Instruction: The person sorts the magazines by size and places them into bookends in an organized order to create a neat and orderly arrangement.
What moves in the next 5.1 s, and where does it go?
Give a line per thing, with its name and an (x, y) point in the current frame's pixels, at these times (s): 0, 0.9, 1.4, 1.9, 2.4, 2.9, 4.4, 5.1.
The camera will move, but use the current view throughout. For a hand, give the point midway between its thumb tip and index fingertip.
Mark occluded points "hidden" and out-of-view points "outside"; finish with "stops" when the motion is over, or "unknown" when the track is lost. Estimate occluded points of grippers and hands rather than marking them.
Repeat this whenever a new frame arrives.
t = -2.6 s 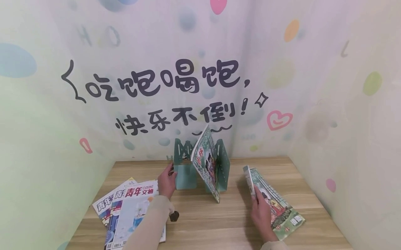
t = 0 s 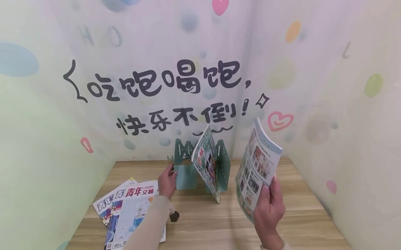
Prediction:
green illustrated magazine: (258, 170) (261, 157) (246, 154) (241, 159) (231, 165) (225, 167) (221, 168) (219, 165)
right hand: (267, 178) (272, 171) (265, 167) (254, 166) (242, 169) (234, 175) (229, 175) (227, 173)

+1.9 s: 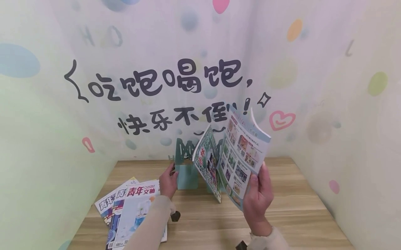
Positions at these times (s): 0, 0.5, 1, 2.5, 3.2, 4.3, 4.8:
green illustrated magazine: (242, 158) (232, 165) (226, 167) (222, 168) (220, 165) (214, 170) (213, 173)
right hand: (255, 166) (243, 169) (235, 175) (230, 175) (228, 172) (223, 178) (223, 186)

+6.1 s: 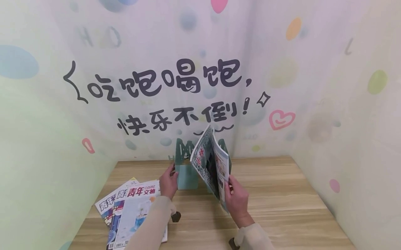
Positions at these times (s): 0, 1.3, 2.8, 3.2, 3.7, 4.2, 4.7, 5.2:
green illustrated magazine: (220, 169) (210, 165) stops
right hand: (226, 179) (217, 187) (216, 182) (215, 183) (214, 185) (220, 181) (226, 173) (228, 166)

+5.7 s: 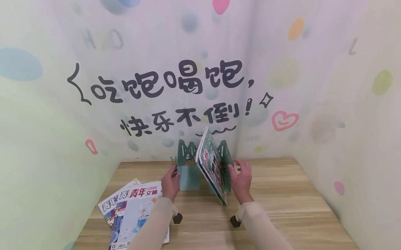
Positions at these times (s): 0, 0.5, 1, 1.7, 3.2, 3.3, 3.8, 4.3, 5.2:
white magazine with red title: (143, 213) (143, 213) (143, 213) (143, 213) (143, 213) (143, 213) (143, 213) (143, 213) (151, 215)
left hand: (178, 168) (178, 168) (179, 169) (174, 171) (153, 191) (150, 192) (140, 197) (137, 202) (131, 204)

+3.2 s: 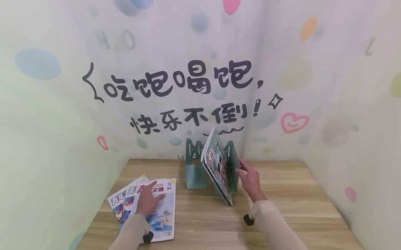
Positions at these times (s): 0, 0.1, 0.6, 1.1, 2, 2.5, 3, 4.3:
white magazine with red title: (155, 210) (155, 210) (155, 210) (155, 210) (157, 210) (160, 212) (164, 211) (166, 209)
left hand: (160, 188) (157, 189) (147, 193) (144, 198) (138, 200) (142, 201) (148, 196) (158, 189)

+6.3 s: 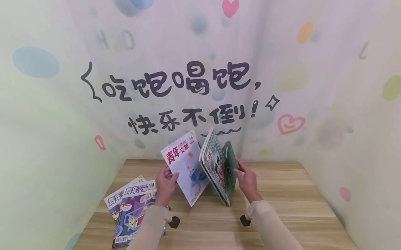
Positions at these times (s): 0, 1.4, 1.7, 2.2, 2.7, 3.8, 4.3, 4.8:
white magazine with red title: (187, 168) (190, 162) (191, 159) (194, 161) stops
left hand: (175, 167) (184, 167) (187, 165) (191, 167) (193, 167) (199, 173) stops

